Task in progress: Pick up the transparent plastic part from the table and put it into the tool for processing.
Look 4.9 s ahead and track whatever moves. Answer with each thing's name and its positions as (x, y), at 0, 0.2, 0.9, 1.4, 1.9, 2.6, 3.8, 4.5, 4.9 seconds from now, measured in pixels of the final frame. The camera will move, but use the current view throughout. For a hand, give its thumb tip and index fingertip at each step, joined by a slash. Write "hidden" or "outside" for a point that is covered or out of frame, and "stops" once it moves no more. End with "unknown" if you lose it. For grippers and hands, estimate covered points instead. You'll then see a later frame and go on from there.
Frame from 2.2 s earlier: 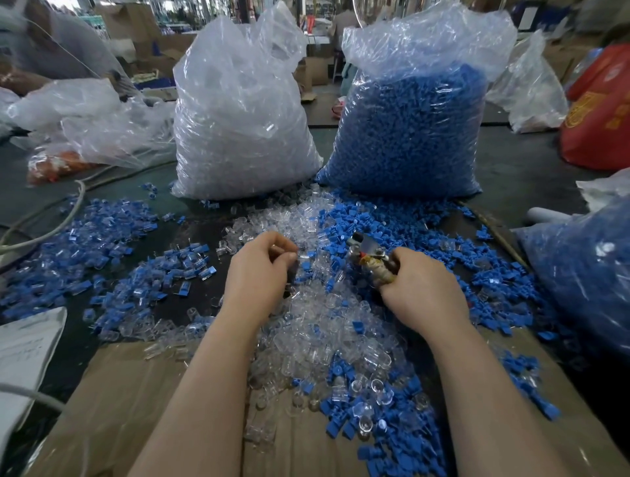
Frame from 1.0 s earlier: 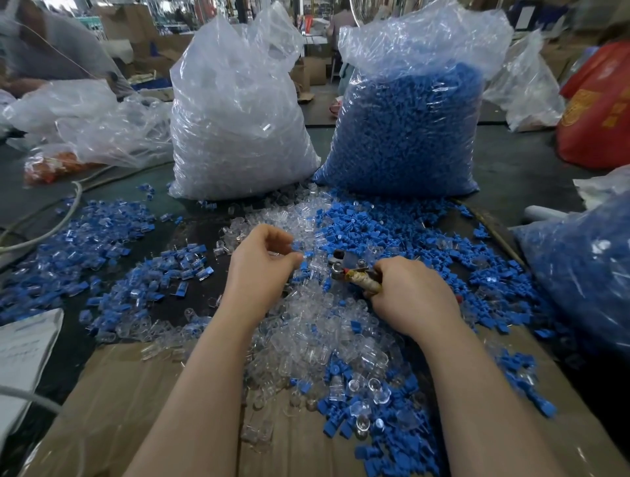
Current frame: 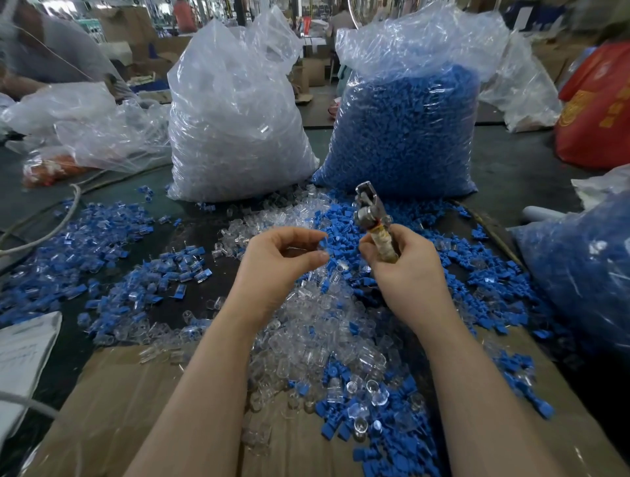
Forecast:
metal pliers with taped handle: (375, 222) (368, 231) (362, 225) (365, 223) (366, 222) (371, 219) (373, 221) (358, 248) (356, 251)
transparent plastic part: (323, 246) (329, 248) (335, 246) (337, 245) (340, 240) (332, 231) (330, 223) (330, 226) (329, 229)
small blue plastic part: hidden hidden (342, 246) (342, 246) (345, 240) (336, 233) (336, 231) (333, 230) (331, 233)
left hand: (328, 259)/(326, 239) (336, 262)/(327, 242) (333, 256)/(337, 244) (333, 250)/(339, 240) (341, 251)/(342, 236) (339, 241)/(334, 225) (335, 234)/(328, 216) (330, 237)/(323, 213) (329, 240)/(324, 219)
right hand: (359, 241)/(363, 244) (359, 250)/(359, 250) (344, 248)/(347, 250) (346, 244)/(350, 248) (348, 244)/(352, 248) (349, 236)/(354, 244) (354, 240)/(359, 247) (353, 269)/(352, 265) (363, 278)/(357, 275)

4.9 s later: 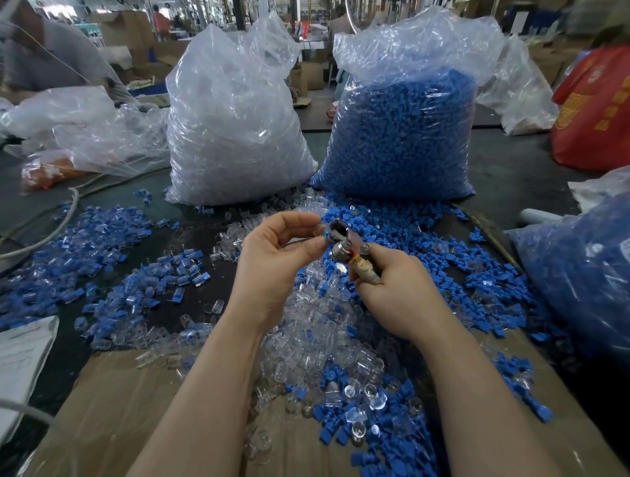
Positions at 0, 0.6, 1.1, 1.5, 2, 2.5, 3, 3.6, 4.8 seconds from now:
metal pliers with taped handle: (353, 254) (359, 248) (376, 248) (364, 266) (359, 276) (361, 263) (362, 241) (360, 239) (379, 223)
transparent plastic part: (326, 232) (251, 220) hidden hidden hidden hidden hidden hidden hidden
transparent plastic part: hidden hidden hidden hidden (276, 279) (283, 275) (298, 270) (316, 269) (332, 237)
small blue plastic part: (328, 236) (254, 222) hidden hidden hidden hidden hidden hidden hidden
left hand: (326, 243)/(321, 222) (249, 226)/(257, 221) (125, 273)/(138, 254) (209, 225)/(217, 226) (280, 281)/(277, 268) (283, 268)/(284, 271) (294, 270)/(299, 272) (318, 266)/(317, 264) (329, 246)/(337, 233)
right hand: (360, 281)/(354, 278) (362, 272)/(362, 269) (377, 266)/(381, 270) (368, 279)/(382, 288) (376, 295)/(384, 291) (375, 281)/(381, 282) (356, 259)/(365, 255) (346, 256)/(350, 251) (352, 240)/(358, 244)

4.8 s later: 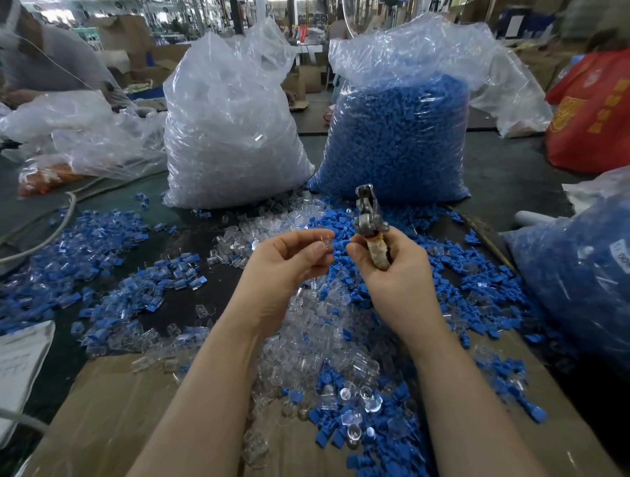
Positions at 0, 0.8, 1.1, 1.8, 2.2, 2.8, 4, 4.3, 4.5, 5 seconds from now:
metal pliers with taped handle: (372, 226) (362, 231) (360, 232) (359, 232) (369, 229) (348, 252) (371, 244) (382, 249) (368, 263) (348, 278)
transparent plastic part: (327, 241) (331, 246) (330, 247) (332, 245) (326, 239) (321, 234) (170, 256) hidden hidden hidden
small blue plastic part: hidden (338, 245) (336, 247) (336, 246) (330, 241) (325, 237) (171, 257) hidden hidden hidden
left hand: (324, 249)/(332, 237) (338, 257)/(338, 238) (336, 257)/(338, 242) (338, 257)/(340, 243) (331, 252)/(329, 232) (322, 245)/(316, 220) (164, 247)/(174, 246) (139, 274)/(157, 254) (139, 260)/(165, 246) (271, 271)/(274, 269)
right hand: (346, 244)/(352, 248) (340, 247)/(345, 244) (339, 249)/(342, 245) (338, 250)/(339, 246) (349, 244)/(347, 245) (338, 273)/(339, 266) (365, 261)/(371, 264) (382, 266)/(390, 269) (375, 278)/(385, 282) (357, 292)/(362, 291)

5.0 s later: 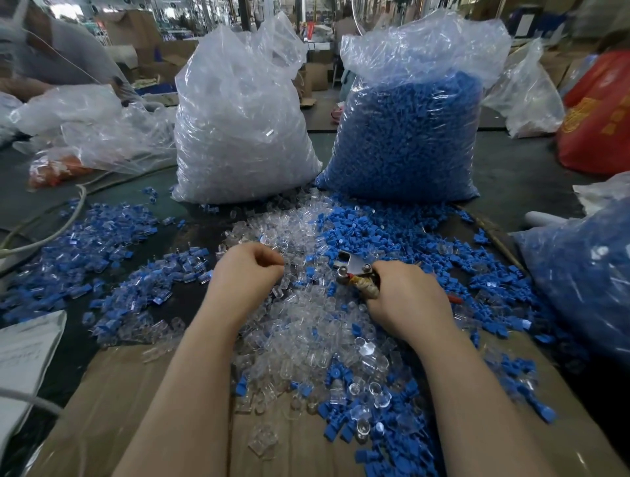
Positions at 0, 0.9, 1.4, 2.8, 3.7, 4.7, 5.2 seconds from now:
metal pliers with taped handle: (358, 275) (377, 240) (390, 225) (375, 229) (379, 227) (365, 235) (378, 225)
transparent plastic part: (282, 264) (321, 242) (334, 239) (347, 245) (336, 235) (345, 245) (334, 230)
small blue plastic part: hidden hidden hidden (353, 246) (339, 237) (338, 233) (337, 232)
left hand: (282, 266)/(286, 264) (332, 251)/(312, 244) (337, 247)/(333, 235) (349, 254)/(349, 238) (340, 245)/(334, 232) (345, 254)/(345, 247) (338, 238)/(333, 229)
right hand: (368, 289)/(372, 288) (365, 254)/(375, 250) (363, 245)/(361, 237) (355, 251)/(362, 240) (360, 241)/(365, 246) (352, 254)/(355, 252) (357, 237)/(363, 245)

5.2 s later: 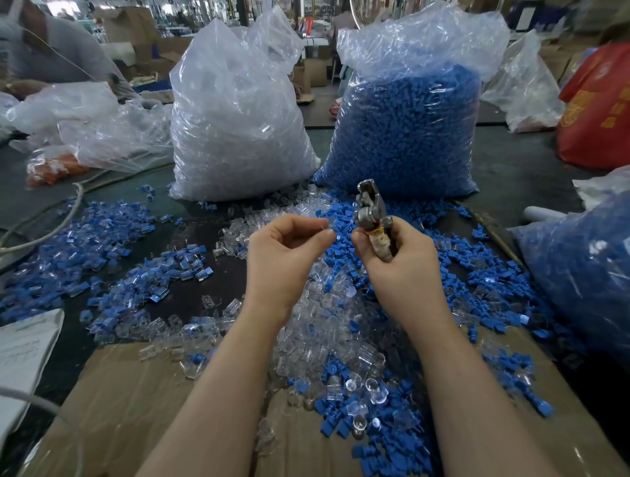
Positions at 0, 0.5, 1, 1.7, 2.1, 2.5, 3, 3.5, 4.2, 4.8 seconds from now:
metal pliers with taped handle: (374, 220) (372, 221) (381, 219) (358, 243) (358, 246) (359, 245) (367, 245) (375, 250) (365, 251) (364, 244)
transparent plastic part: (330, 226) (345, 231) (330, 218) (330, 223) (331, 228) (295, 218) hidden hidden hidden hidden
small blue plastic part: (333, 227) (348, 231) (335, 225) (334, 226) (334, 232) (296, 220) hidden hidden hidden hidden
left hand: (334, 234)/(328, 225) (346, 238)/(343, 231) (335, 230)/(326, 218) (332, 234)/(323, 214) (333, 238)/(328, 217) (290, 227)/(296, 215) (158, 262)/(167, 244) (278, 244)/(280, 239) (329, 278)/(341, 275) (334, 257)/(339, 252)
right hand: (353, 232)/(359, 241) (349, 233)/(358, 245) (360, 232)/(368, 247) (346, 263)/(351, 260) (361, 269)/(357, 266) (363, 266)/(361, 264) (367, 263)/(376, 270) (379, 265)/(388, 268) (366, 268)/(379, 272) (362, 263)/(370, 269)

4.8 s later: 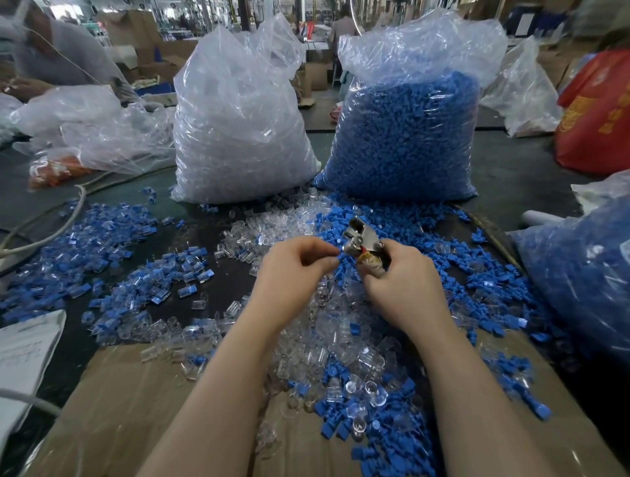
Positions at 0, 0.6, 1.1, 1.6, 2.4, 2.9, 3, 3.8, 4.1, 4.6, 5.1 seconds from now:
metal pliers with taped handle: (364, 247) (370, 234) (375, 233) (380, 229) (383, 224) (383, 223) (382, 225) (374, 225) (374, 226) (386, 223) (368, 239)
transparent plastic part: hidden hidden (342, 292) (332, 245) (327, 226) (344, 236) (343, 239) (341, 240) (345, 236) (334, 223) (331, 224)
left hand: (335, 260)/(340, 255) (341, 259)/(344, 251) (350, 294)/(335, 302) (333, 247)/(331, 245) (329, 238)/(327, 220) (348, 245)/(345, 229) (346, 249)/(344, 232) (350, 250)/(344, 238) (351, 244)/(345, 233) (341, 237)/(332, 222) (337, 236)/(328, 221)
right hand: (363, 266)/(371, 272) (348, 251)/(357, 250) (356, 247)/(367, 257) (359, 241)/(368, 251) (357, 235)/(366, 244) (357, 235)/(367, 245) (356, 237)/(367, 246) (353, 242)/(358, 242) (354, 242)/(358, 240) (364, 232)/(366, 241) (350, 255)/(358, 256)

